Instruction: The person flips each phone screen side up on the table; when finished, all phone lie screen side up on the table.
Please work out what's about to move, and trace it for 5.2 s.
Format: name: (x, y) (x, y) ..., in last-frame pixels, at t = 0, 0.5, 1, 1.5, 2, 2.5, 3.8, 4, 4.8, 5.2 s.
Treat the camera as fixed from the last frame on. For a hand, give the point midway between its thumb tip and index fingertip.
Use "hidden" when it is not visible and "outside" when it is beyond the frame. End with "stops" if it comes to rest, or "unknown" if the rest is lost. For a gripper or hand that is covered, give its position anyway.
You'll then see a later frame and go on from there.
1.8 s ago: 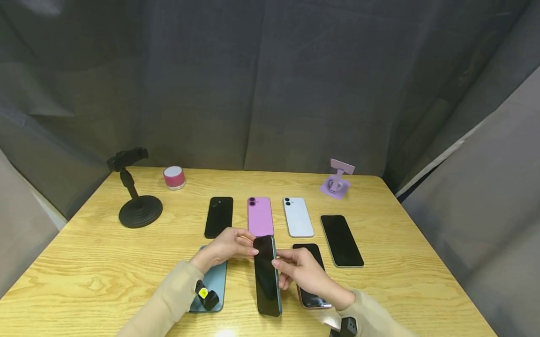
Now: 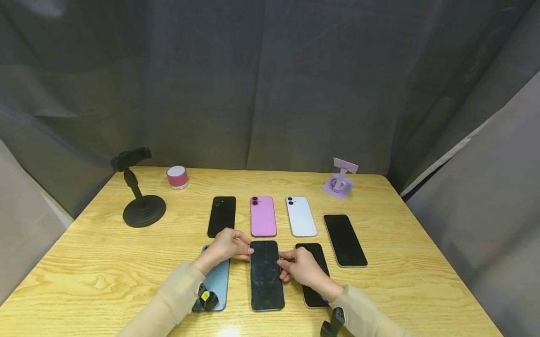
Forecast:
left hand: (260, 245) (261, 246) (262, 247) (262, 247) (262, 247) (257, 245) (221, 245) stops
right hand: (285, 255) (286, 250) (286, 249) (286, 249) (286, 250) (288, 248) (232, 280) stops

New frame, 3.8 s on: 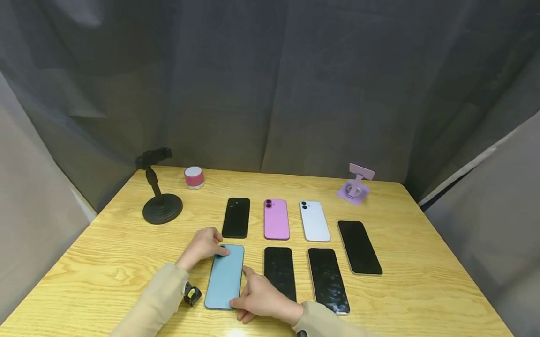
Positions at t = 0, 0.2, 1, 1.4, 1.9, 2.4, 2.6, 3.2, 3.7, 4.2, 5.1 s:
left hand: (234, 245) (235, 246) (236, 246) (235, 246) (236, 246) (240, 242) (241, 243) (241, 248) (245, 242) (248, 238) (249, 237)
right hand: (245, 280) (244, 281) (244, 282) (244, 282) (242, 278) (239, 269) (238, 268) (238, 269) (237, 270) (237, 265) (242, 248)

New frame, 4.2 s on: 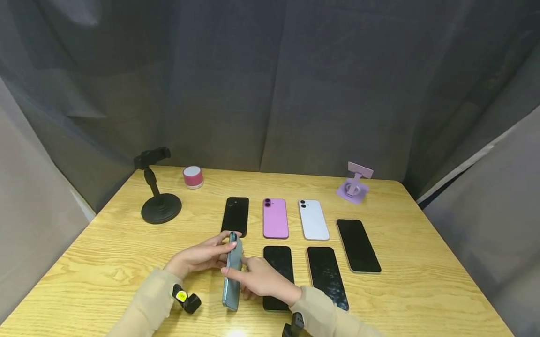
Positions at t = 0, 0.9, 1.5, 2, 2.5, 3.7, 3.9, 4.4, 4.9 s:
blue smartphone: (232, 271) (231, 272) (232, 272) (228, 275) (227, 276) stops
left hand: (247, 237) (247, 236) (239, 247) (229, 246) (228, 247) (229, 251) stops
right hand: (236, 264) (241, 247) (240, 247) (249, 264) stops

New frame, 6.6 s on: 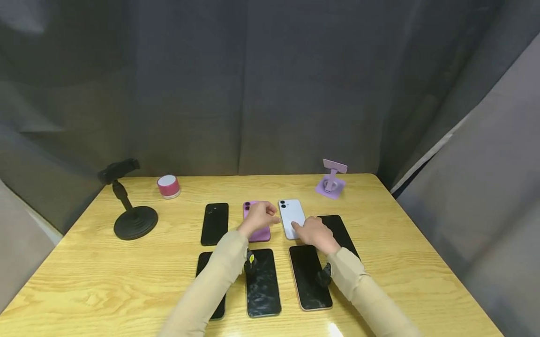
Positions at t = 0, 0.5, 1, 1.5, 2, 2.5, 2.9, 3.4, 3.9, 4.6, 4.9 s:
white smartphone: (292, 218) (292, 216) (292, 216) (292, 216) (288, 217) (289, 215) (289, 214) (289, 215) (289, 215) (288, 209) (289, 208)
left hand: (286, 215) (290, 215) (292, 215) (293, 212) (289, 214) (286, 204) (288, 201) (294, 201) (290, 201) stops
right hand: (310, 222) (301, 228) (302, 228) (303, 228) (299, 228) (300, 221) (297, 221) (296, 224) (295, 208) (297, 205) (303, 203)

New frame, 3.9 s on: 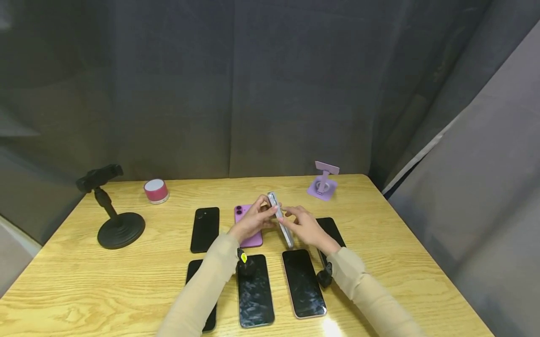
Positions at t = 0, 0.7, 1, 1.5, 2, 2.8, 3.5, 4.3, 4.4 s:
left hand: (282, 204) (283, 201) (281, 202) (280, 205) (281, 207) (281, 214) (284, 217) stops
right hand: (288, 211) (289, 209) (296, 206) (302, 206) (304, 209) (305, 214) stops

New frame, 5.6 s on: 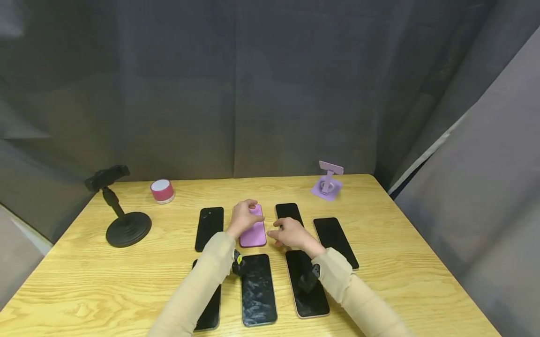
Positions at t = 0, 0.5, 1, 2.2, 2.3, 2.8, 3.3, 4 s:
left hand: (269, 209) (257, 208) (254, 208) (253, 210) (252, 209) (253, 208) (256, 204) (254, 195)
right hand: (279, 226) (269, 235) (267, 237) (264, 240) (263, 240) (258, 232) (259, 233) (261, 226)

